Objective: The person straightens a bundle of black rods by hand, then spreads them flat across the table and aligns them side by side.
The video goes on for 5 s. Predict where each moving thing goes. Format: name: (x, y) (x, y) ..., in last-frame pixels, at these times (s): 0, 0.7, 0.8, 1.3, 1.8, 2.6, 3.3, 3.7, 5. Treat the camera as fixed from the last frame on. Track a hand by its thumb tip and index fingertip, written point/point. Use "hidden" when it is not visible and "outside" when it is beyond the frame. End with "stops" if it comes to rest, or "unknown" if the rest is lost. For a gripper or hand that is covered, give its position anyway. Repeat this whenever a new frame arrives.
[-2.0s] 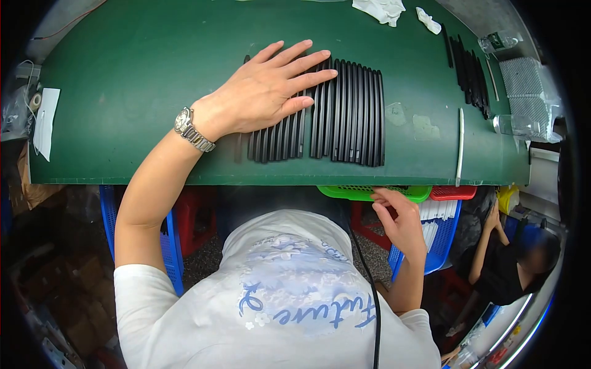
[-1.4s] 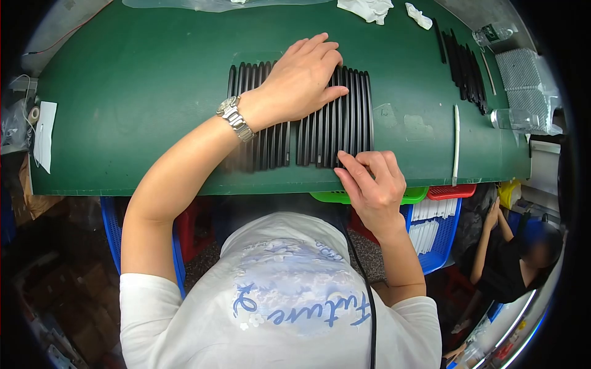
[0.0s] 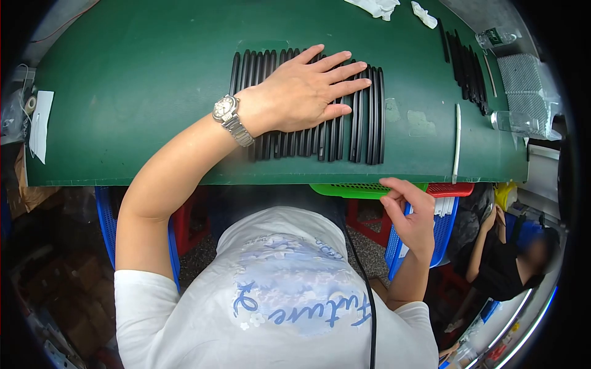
bundle of black rods: hidden (287, 105) (288, 106) (284, 104) (282, 99) (296, 111) (299, 105) (305, 111) (295, 112)
right hand: (382, 198)/(384, 181) (334, 163)/(358, 103) (334, 163)/(358, 98) (299, 157)/(298, 97) (284, 162)/(275, 132) (417, 165)/(415, 146) (469, 193)/(472, 189) (377, 174)/(382, 156) (394, 238)/(400, 234)

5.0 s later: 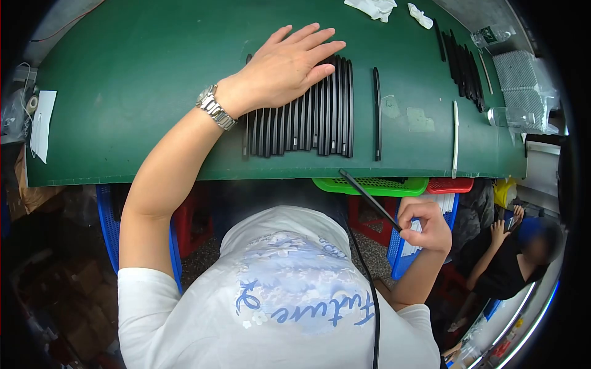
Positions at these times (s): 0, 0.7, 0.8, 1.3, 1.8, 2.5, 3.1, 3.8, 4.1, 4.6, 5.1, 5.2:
bundle of black rods: (300, 109) (300, 102) (299, 102) (300, 100) (299, 94) (298, 96) (304, 99) (303, 103) (301, 105) (294, 106) (306, 103) (305, 103)
left hand: (328, 70)/(341, 43) (223, 79)/(269, 47) (214, 96)/(256, 58) (250, 162)/(260, 118) (265, 185)/(280, 133) (273, 195)/(289, 135) (271, 192)/(291, 135) (236, 98)/(276, 69) (247, 67)/(283, 44) (274, 63)/(290, 42) (285, 73)/(300, 44) (287, 74)/(302, 44)
right hand: (399, 230)/(403, 226) (388, 155)/(399, 130) (365, 152)/(381, 118) (338, 158)/(359, 111) (307, 179)/(304, 117) (294, 121)/(280, 68) (306, 78)/(302, 33) (373, 97)/(367, 79) (357, 80)/(350, 58) (302, 90)/(296, 59) (275, 186)/(255, 143) (279, 184)/(261, 147)

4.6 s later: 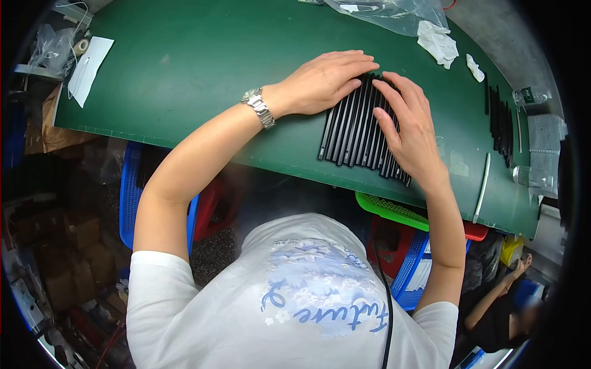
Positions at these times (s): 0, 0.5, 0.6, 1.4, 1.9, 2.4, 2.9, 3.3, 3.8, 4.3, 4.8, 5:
bundle of black rods: (366, 125) (378, 125) (378, 125) (376, 131) (378, 133) (380, 134) (380, 133) (378, 127) (380, 127) stops
left hand: (356, 81)/(373, 67) (363, 93)/(380, 71) (365, 94)/(382, 72) (372, 98)/(390, 84) unknown
right hand: (377, 113)/(379, 85) (334, 192)/(327, 148) (340, 190)/(334, 153) unknown

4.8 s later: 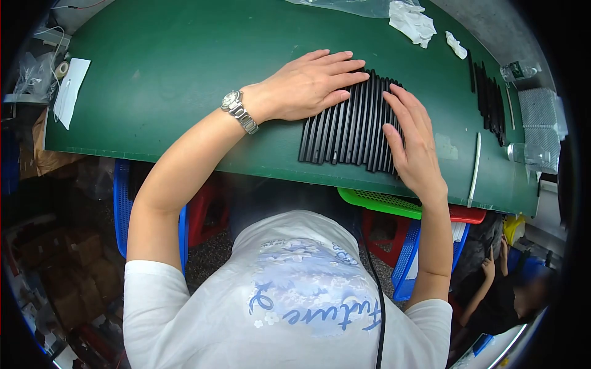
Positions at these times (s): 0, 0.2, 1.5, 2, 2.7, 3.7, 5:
bundle of black rods: (353, 121) (354, 121) (369, 128) (376, 131) hidden (383, 134) (357, 120)
left hand: (345, 96)/(365, 73) (348, 97)/(368, 75) (375, 108)/(396, 90) unknown
right hand: (388, 126)/(389, 95) (375, 137)/(372, 97) unknown

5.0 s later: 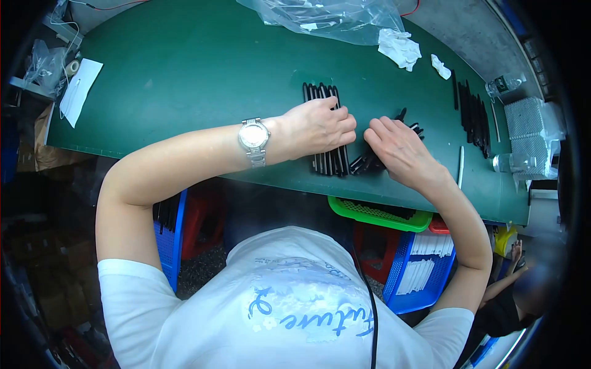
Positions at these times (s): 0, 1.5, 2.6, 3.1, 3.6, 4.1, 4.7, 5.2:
bundle of black rods: (346, 137) (344, 123) (336, 124) (335, 129) (333, 129) (329, 126) (326, 126) (331, 134)
left hand: (316, 138)/(339, 129) (332, 123)/(327, 85) (317, 134)/(334, 98) (367, 92)/(387, 86) (336, 84)/(356, 78) (308, 75)/(326, 68) (319, 82)/(332, 70) (343, 121)/(349, 88)
right hand: (383, 151)/(377, 142) (349, 116)/(360, 89) (358, 187)/(383, 133) (353, 178)/(380, 130) (353, 176)/(376, 129) (345, 183)/(352, 145) (304, 176)/(305, 133) (327, 188)/(336, 131)

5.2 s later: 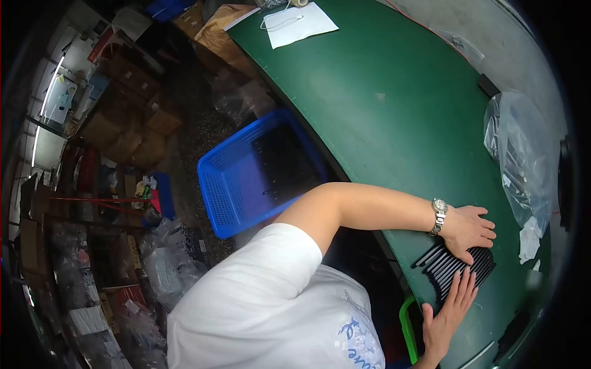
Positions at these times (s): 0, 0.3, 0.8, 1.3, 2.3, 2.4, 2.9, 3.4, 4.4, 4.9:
left hand: (467, 264)/(488, 245) (474, 262)/(490, 251) (484, 238)/(492, 236) (480, 251)/(492, 248) (476, 268)/(493, 263) (477, 272)/(494, 267) (478, 279)/(496, 274) (471, 258)/(488, 257) (469, 252)/(485, 251) unknown
right hand: (424, 300)/(461, 270) (426, 303)/(462, 275) (484, 261)/(494, 252) (482, 259)/(493, 250) (486, 267)/(506, 256) (487, 271)/(508, 259) (488, 276)/(510, 264) (485, 263)/(506, 252) (441, 308)/(466, 296) (413, 311)/(436, 298)

